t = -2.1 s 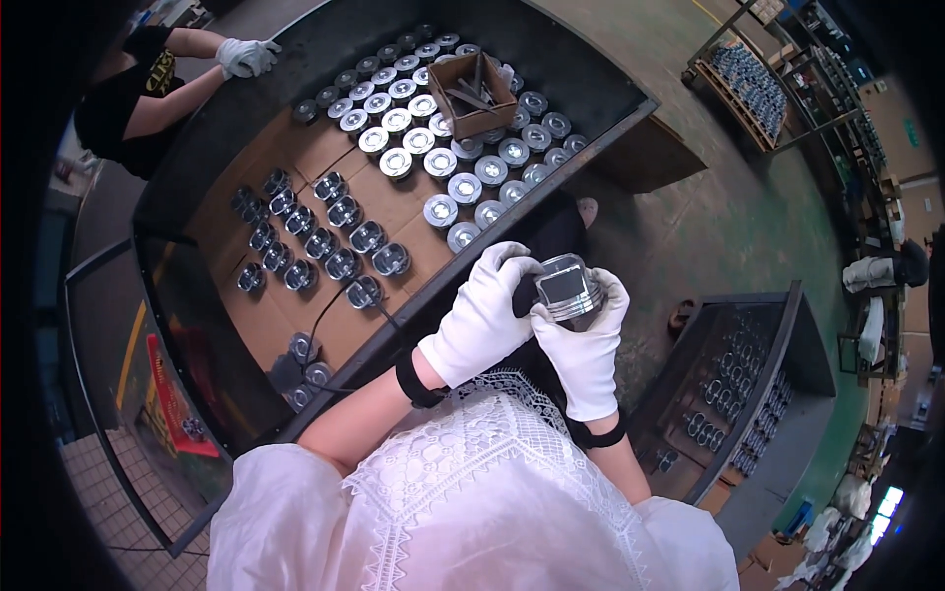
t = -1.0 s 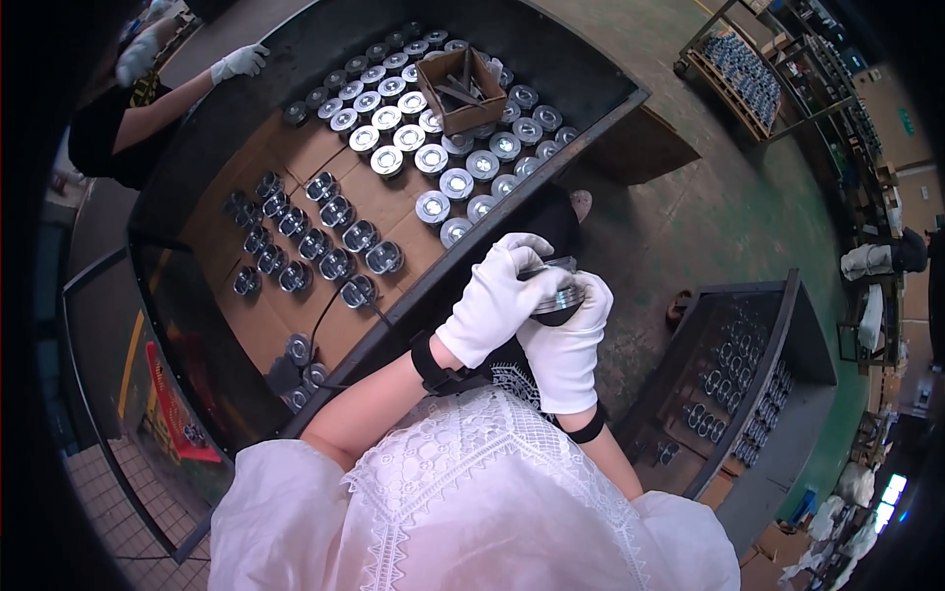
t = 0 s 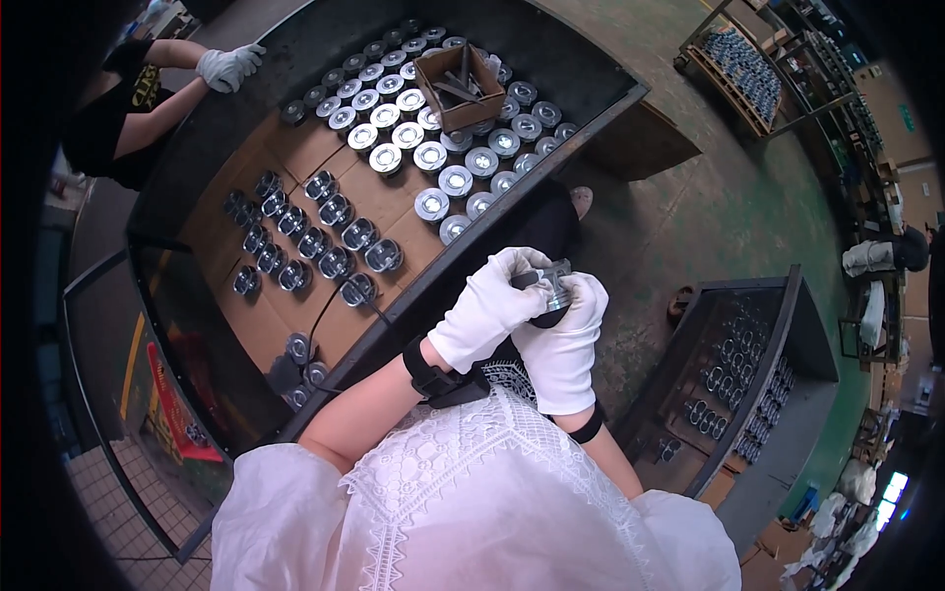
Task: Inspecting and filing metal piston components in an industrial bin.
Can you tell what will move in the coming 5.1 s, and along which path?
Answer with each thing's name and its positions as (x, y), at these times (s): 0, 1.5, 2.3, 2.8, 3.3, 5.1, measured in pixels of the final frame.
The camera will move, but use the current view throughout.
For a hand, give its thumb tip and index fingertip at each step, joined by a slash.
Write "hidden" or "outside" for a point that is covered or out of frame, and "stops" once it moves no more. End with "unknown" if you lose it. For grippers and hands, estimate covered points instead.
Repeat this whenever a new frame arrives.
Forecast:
metal piston: (543, 293) (528, 295) (531, 302) (528, 301) (485, 278) (304, 287)
left hand: (542, 291)/(547, 267) (530, 311)/(529, 277) (533, 320)/(536, 287) (531, 318)/(527, 288) (499, 300)/(476, 272) (298, 288)/(298, 275)
right hand: (526, 308)/(569, 276) (539, 308)/(548, 301) (543, 315)/(554, 311) (542, 311)/(550, 310) (665, 177)/(660, 175) (751, 92)/(745, 97)

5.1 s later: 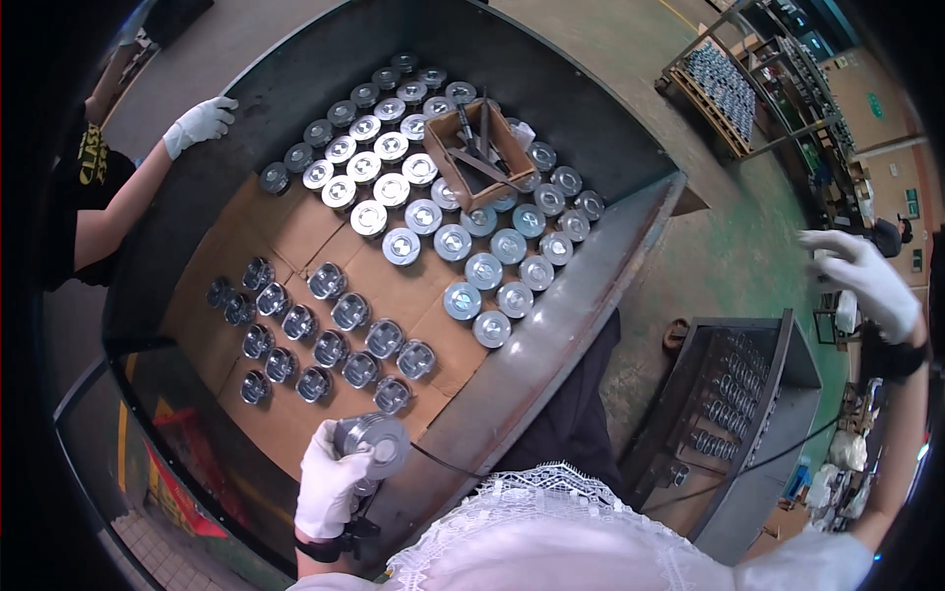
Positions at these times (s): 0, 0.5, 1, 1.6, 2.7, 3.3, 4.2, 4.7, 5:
metal piston: (372, 445) (292, 456) (299, 455) (384, 399) (399, 399) (400, 392) (490, 401) (571, 422) (567, 419)
small cardboard tool box: (478, 154) (478, 154) (478, 154) (485, 178) (474, 200) stops
flat metal blade: hidden hidden hidden hidden hidden (478, 212) (581, 280) (645, 411) (607, 426)
left hand: (369, 451)/(357, 428) (273, 456)/(265, 426) (280, 463)/(262, 431) (377, 410)/(362, 379) (407, 415)/(383, 388) (405, 411)/(385, 381) (515, 416)/(475, 393) (583, 432)/(559, 412) (576, 427)/(559, 412)

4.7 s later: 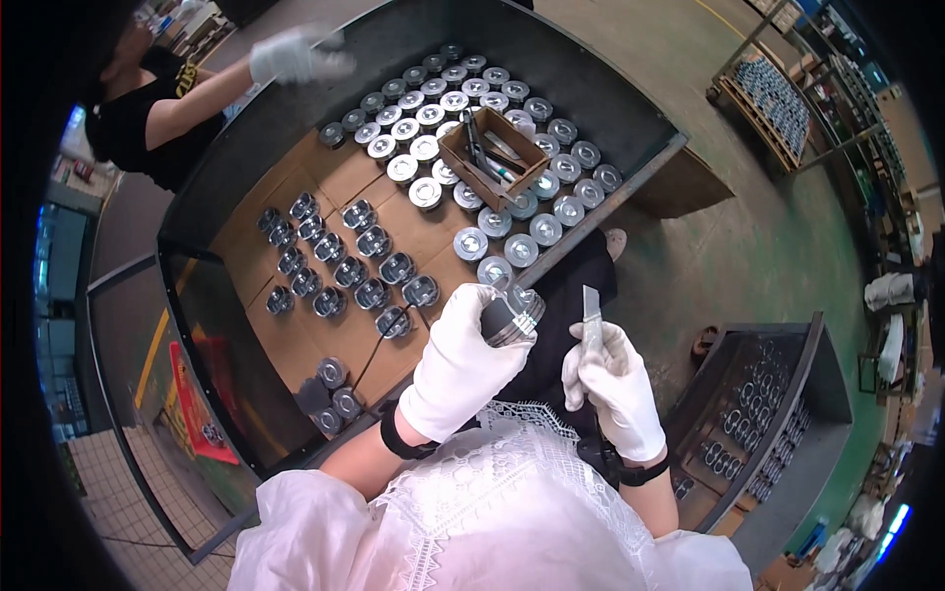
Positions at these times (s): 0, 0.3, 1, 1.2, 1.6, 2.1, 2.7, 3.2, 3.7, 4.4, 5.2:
metal piston: (511, 316) (512, 318) (503, 317) (500, 316) (498, 315) (496, 315) (493, 316) (493, 311) (491, 304) (568, 331) (589, 337)
flat metal blade: (592, 321) (560, 345) (538, 338) (535, 337) (533, 337) (531, 337) (530, 335) (526, 332) hidden hidden hidden
left hand: (524, 333)/(500, 301) (522, 332)/(502, 305) (515, 334)/(495, 302) (512, 332)/(494, 301) (509, 335)/(492, 304) (506, 335)/(492, 304) (505, 334)/(490, 303) (505, 329)/(489, 299) (506, 322)/(478, 296) (571, 364)/(557, 316) (563, 357)/(559, 322)
right hand: (583, 361)/(578, 332) (561, 360)/(557, 356) (546, 346)/(542, 325) (540, 345)/(539, 325) (538, 346)/(536, 327) (537, 345)/(536, 326) (535, 345)/(533, 325) (536, 341)/(531, 321) (563, 136)/(567, 111) (619, 326)/(560, 318) (575, 361)/(618, 304)

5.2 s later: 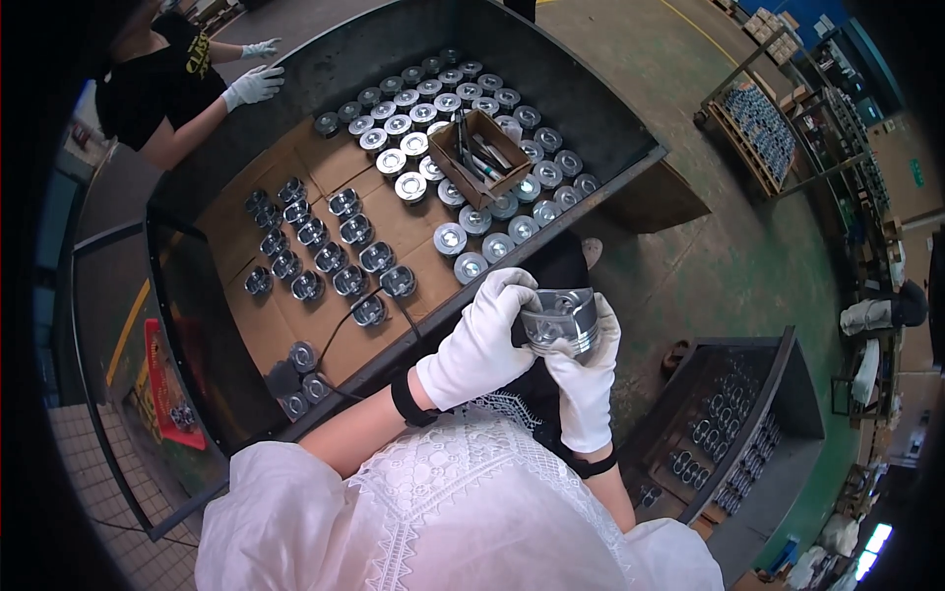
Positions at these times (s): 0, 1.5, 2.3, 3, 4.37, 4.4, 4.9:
metal piston: (560, 322) (570, 316) (564, 316) (541, 283) (554, 301) (553, 301) (523, 327)
left hand: (533, 341)/(531, 304) (561, 333)/(550, 279) (555, 334)/(551, 293) (516, 285)/(540, 275) (536, 310)/(549, 313) (536, 311)/(546, 311) (519, 282)/(520, 294)
right hand: (545, 344)/(589, 294) (598, 330)/(583, 298) (610, 331)/(576, 307) (565, 304)/(581, 270) (572, 312)/(588, 278) (571, 313)/(587, 279) (561, 314)/(547, 289)

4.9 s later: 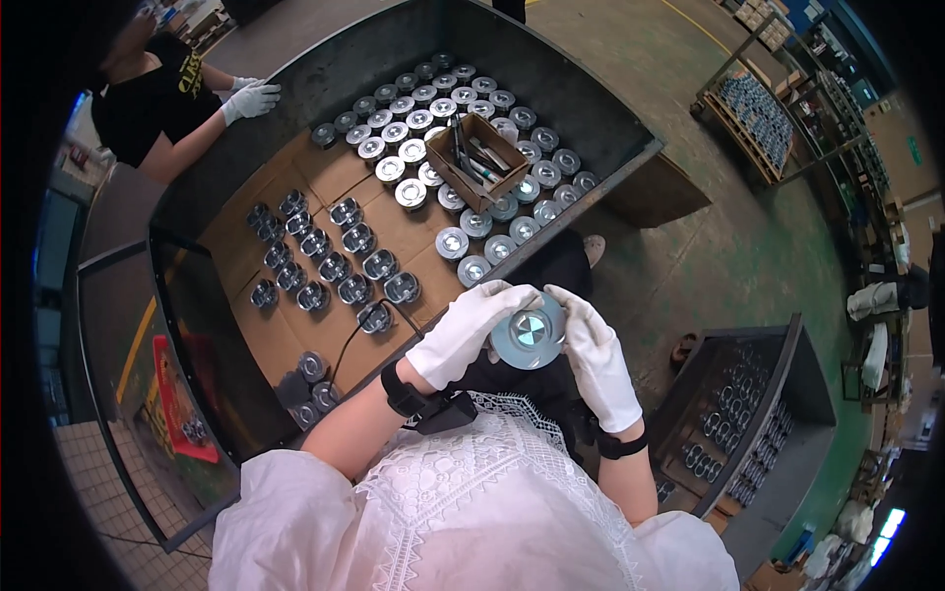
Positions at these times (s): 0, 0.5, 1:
metal piston: (527, 328) (551, 337) (563, 323)
left hand: (520, 283)/(523, 295) (535, 291)/(540, 291) (545, 308)/(566, 316)
right hand: (564, 313)/(550, 288) (571, 314)/(566, 298) (613, 284)/(582, 285)

